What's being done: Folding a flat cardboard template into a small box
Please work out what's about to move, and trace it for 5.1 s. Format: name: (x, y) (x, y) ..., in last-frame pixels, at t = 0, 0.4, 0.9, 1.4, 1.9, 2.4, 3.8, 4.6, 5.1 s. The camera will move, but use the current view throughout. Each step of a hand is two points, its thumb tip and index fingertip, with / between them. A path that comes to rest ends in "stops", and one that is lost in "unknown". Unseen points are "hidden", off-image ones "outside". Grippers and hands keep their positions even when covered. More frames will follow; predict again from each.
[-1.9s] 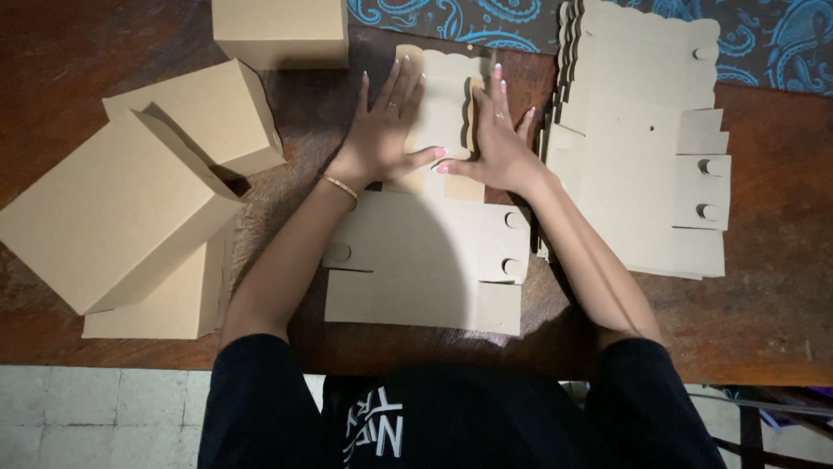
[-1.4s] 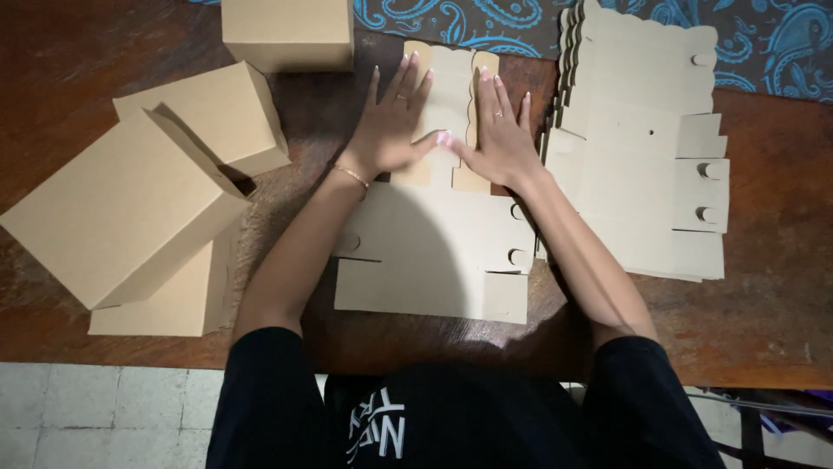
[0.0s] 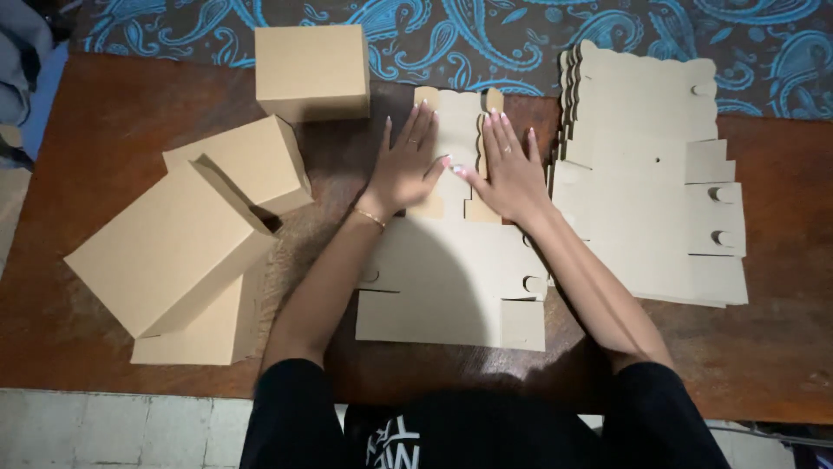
left hand: (449, 160)/(437, 117) (435, 168)/(394, 118) (408, 271)/(373, 210) (411, 238)/(405, 204) (442, 261)/(432, 213) (442, 264)/(433, 215) (435, 275)/(423, 222) (469, 293)/(447, 231) (468, 293)/(449, 231)
right hand: (460, 170)/(486, 124) (510, 252)/(530, 205) (518, 274)/(541, 236) (525, 237)/(525, 205) (463, 279)/(470, 225) unknown

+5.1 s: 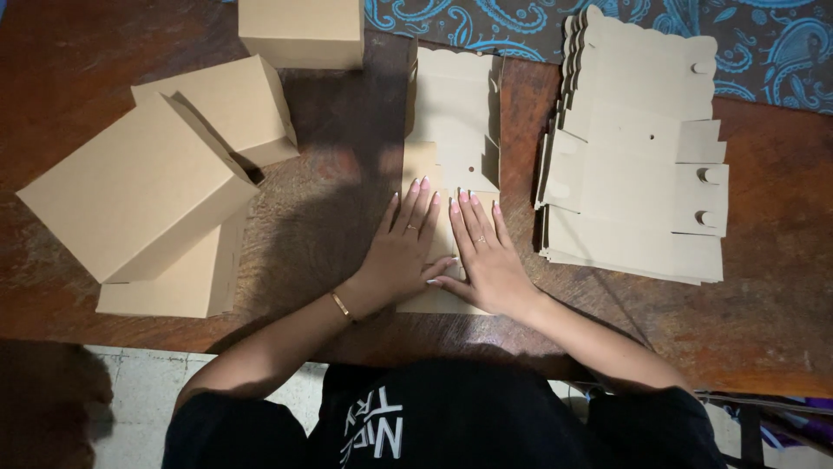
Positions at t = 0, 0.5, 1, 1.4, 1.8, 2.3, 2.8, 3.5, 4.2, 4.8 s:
left hand: (455, 262)/(439, 198) (435, 137)/(423, 105) (457, 41)/(443, 14) (412, 60)/(411, 45) (403, 50)/(407, 26) (423, 54)/(401, 2) (411, 54)/(402, 29) (404, 56)/(402, 52) (405, 46)/(399, 55) (401, 57)/(403, 42)
right hand: (430, 286)/(450, 208) (510, 140)/(513, 144) (499, 101)/(511, 89) (511, 90)/(517, 78) (516, 87)/(520, 67) (522, 85)/(534, 37) (521, 81)/(534, 63) (523, 81)/(525, 70) (534, 73)/(547, 57) (532, 74)/(537, 53)

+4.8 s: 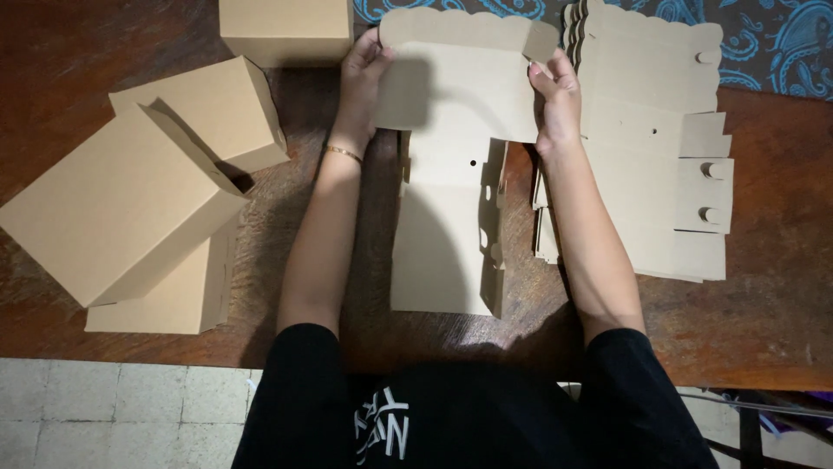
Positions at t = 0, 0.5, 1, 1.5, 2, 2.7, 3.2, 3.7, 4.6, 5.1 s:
scalloped cardboard box template: (454, 173) (454, 177) (455, 179) (452, 184) (453, 187) (449, 187) (447, 193) (441, 193) (439, 195) (437, 199)
left hand: (393, 52)/(394, 36) (396, 40)/(404, 26) (411, 44)/(424, 39) (410, 50)/(427, 50) (418, 53)/(425, 52) (485, 87)/(487, 53) (499, 85)/(492, 54) (481, 85)/(477, 58) (484, 87)/(476, 60) (467, 100)/(475, 66)
right hand: (530, 68)/(535, 45) (546, 51)/(517, 36) (516, 65)/(505, 52) (508, 69)/(520, 36) (499, 86)/(502, 45) (497, 87)/(498, 43) (486, 84)/(495, 40) (503, 74)/(504, 76) (491, 80)/(495, 90) (485, 82)/(493, 90)

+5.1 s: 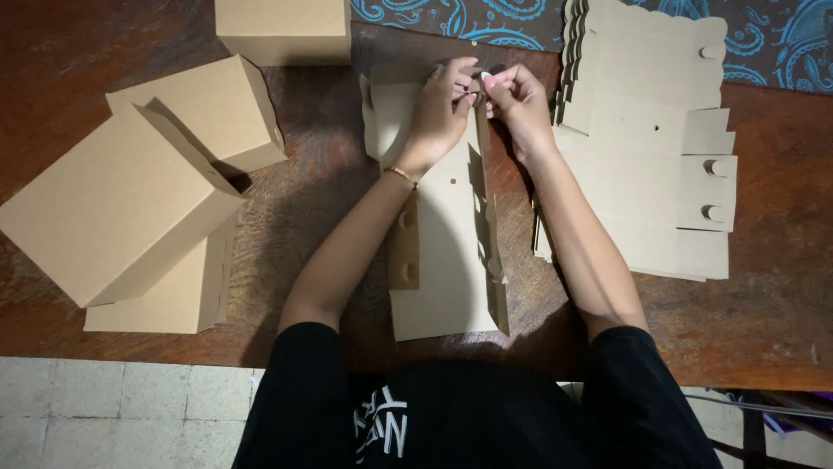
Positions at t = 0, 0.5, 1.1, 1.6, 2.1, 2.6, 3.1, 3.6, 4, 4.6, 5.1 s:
scalloped cardboard box template: (437, 197) (437, 200) (445, 183) (443, 184) (444, 183) (450, 186) (484, 208) stops
left hand: (468, 97)/(476, 63) (468, 110)/(476, 66) (411, 43)/(415, 30) (403, 45)/(366, 53) (396, 58)/(381, 79) (399, 62)/(387, 69) (457, 84)/(443, 98) (450, 79)/(439, 99) (442, 78)/(433, 91) (438, 71)/(436, 93) (448, 77)/(441, 94)
right hand: (485, 78)/(493, 87) (481, 81)/(495, 82) (502, 69)/(513, 64) (504, 69)/(503, 58) (504, 70)/(503, 59) (504, 67)/(509, 55) (482, 71)/(474, 62) (452, 93)/(450, 79) (453, 97)/(447, 75) (463, 91)/(482, 74) (458, 91)/(464, 86)

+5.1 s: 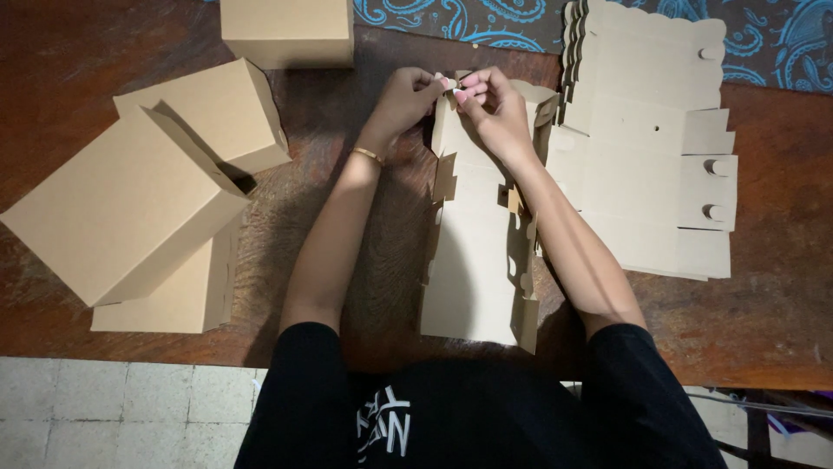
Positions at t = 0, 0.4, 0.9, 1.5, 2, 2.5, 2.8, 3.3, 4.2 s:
left hand: (448, 79)/(442, 96) (452, 84)/(441, 99) (450, 83)/(436, 96) (451, 88)/(435, 97) (453, 85)/(440, 94) (454, 83)/(444, 94) (452, 78)/(444, 94) (452, 78)/(441, 92) (439, 62)/(438, 92)
right hand: (459, 92)/(465, 87) (456, 95)/(463, 89) (451, 97)/(460, 90) (447, 102)/(460, 99) (470, 87)/(465, 97) (457, 93)/(464, 103) (450, 103)/(456, 107) (452, 104)/(460, 110) (450, 110)/(456, 115)

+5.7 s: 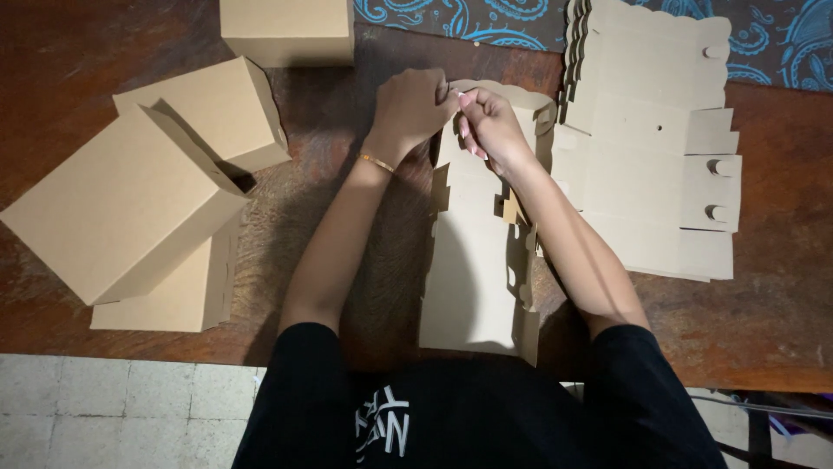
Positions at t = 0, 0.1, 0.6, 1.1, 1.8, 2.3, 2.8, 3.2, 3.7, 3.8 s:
scalloped cardboard box template: (480, 214) (480, 214) (478, 211) (476, 183) (464, 148) (463, 148) (464, 128) (465, 128) (463, 118) (464, 118)
left hand: (451, 97)/(435, 108) (452, 97)/(434, 107) (431, 102)/(421, 102) (423, 53)/(412, 64) (491, 100)/(473, 114) (485, 210)/(460, 163) (482, 190)/(475, 116) stops
right hand: (461, 94)/(461, 111) (460, 95)/(460, 112) (501, 67)/(495, 86) (527, 104)/(565, 124) (511, 73)/(549, 106) (525, 74)/(525, 92) (520, 84)/(527, 39) (501, 83)/(497, 65) (513, 79)/(544, 61) (517, 80)/(534, 74)

